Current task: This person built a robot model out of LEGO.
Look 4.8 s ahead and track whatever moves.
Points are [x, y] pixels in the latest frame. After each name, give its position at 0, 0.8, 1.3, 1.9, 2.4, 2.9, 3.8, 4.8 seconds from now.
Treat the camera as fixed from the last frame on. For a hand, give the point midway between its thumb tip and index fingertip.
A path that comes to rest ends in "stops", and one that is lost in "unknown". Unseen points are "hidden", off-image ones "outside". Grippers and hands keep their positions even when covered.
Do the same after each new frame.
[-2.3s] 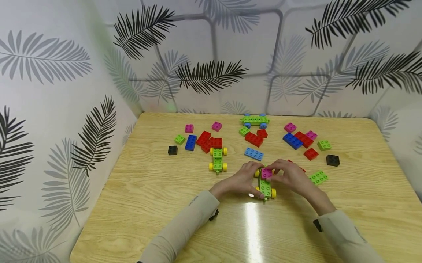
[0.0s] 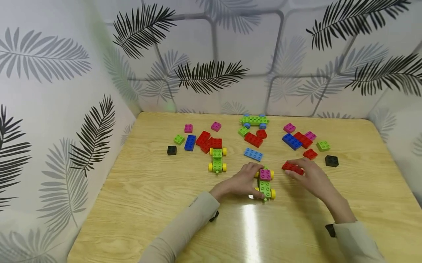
lime green 2x4 plate: hidden [318, 183] [319, 181] [290, 170] [270, 176] stops
right hand: [282, 165] [305, 180] [309, 178] [284, 169] [266, 173] [263, 172] [262, 172] [298, 150]

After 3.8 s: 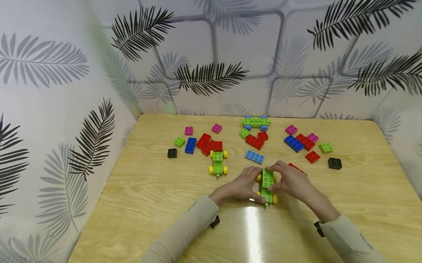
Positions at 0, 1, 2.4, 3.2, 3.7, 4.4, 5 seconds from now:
red square brick: [313, 157] [313, 156] [313, 155] [273, 167] [271, 169] stops
left hand: [262, 180] [261, 179] [266, 172] stops
right hand: [264, 175] [300, 152] [304, 154] [269, 165] [267, 167] stops

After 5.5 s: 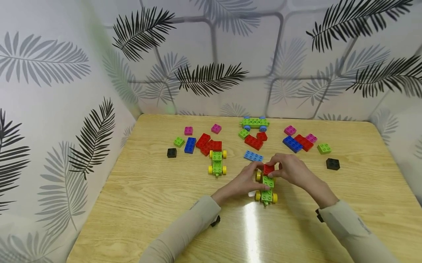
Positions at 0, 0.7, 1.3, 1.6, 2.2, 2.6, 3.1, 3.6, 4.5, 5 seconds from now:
green wheeled base with yellow wheels: [266, 193] [266, 193] [268, 191] [271, 186] [275, 169] [275, 164] stops
lime green 2x4 plate: [268, 180] [268, 180] [269, 179] [272, 174] [275, 157] [276, 152] stops
red square brick: [268, 169] [268, 169] [269, 168] [272, 164] [275, 147] [276, 142] stops
light blue 2x4 plate: [253, 157] [253, 157] [253, 157] [253, 157] [255, 158] [255, 159] [253, 167] [250, 176] [251, 179] [249, 180]
red 2x4 brick: [292, 172] [292, 172] [292, 172] [292, 172] [292, 172] [292, 172] [292, 172] [294, 171] [280, 171] [263, 180]
left hand: [264, 172] [265, 172] [262, 169] [254, 159] [250, 155] [249, 158] [247, 166] [245, 172] [245, 175] [246, 176]
right hand: [265, 168] [264, 168] [264, 166] [268, 162] [271, 147] [271, 141] [284, 156] [287, 168] [273, 168] [256, 176]

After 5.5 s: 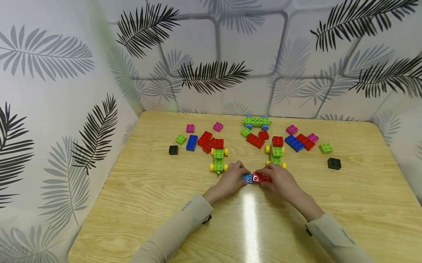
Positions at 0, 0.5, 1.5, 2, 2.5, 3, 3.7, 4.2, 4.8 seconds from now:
red 2x4 brick: [208, 145] [208, 145] [208, 145] [208, 145] [208, 145] [211, 144] [204, 134] [237, 154] [250, 176]
left hand: [247, 174] [247, 175] [247, 175] [232, 150] [211, 142] [212, 143] [204, 133] [235, 152] [245, 170]

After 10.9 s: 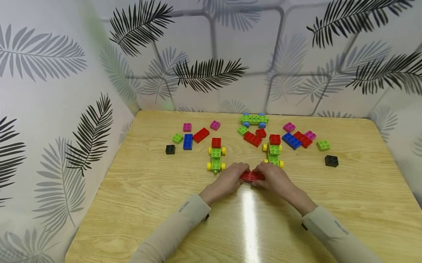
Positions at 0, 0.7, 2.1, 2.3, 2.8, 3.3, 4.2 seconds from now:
red 2x4 brick: [258, 176] [257, 177] [249, 164] [240, 156] [235, 153] hidden hidden
red 2x4 brick: [246, 176] [246, 176] [237, 161] [229, 154] stops
green wheeled assembly with red top brick: [216, 156] [216, 156] [219, 163] [221, 165] [223, 167] stops
left hand: [244, 173] [245, 173] [223, 146] [225, 148] [227, 150] stops
right hand: [250, 175] [250, 175] [240, 160] [236, 155] [229, 150] stops

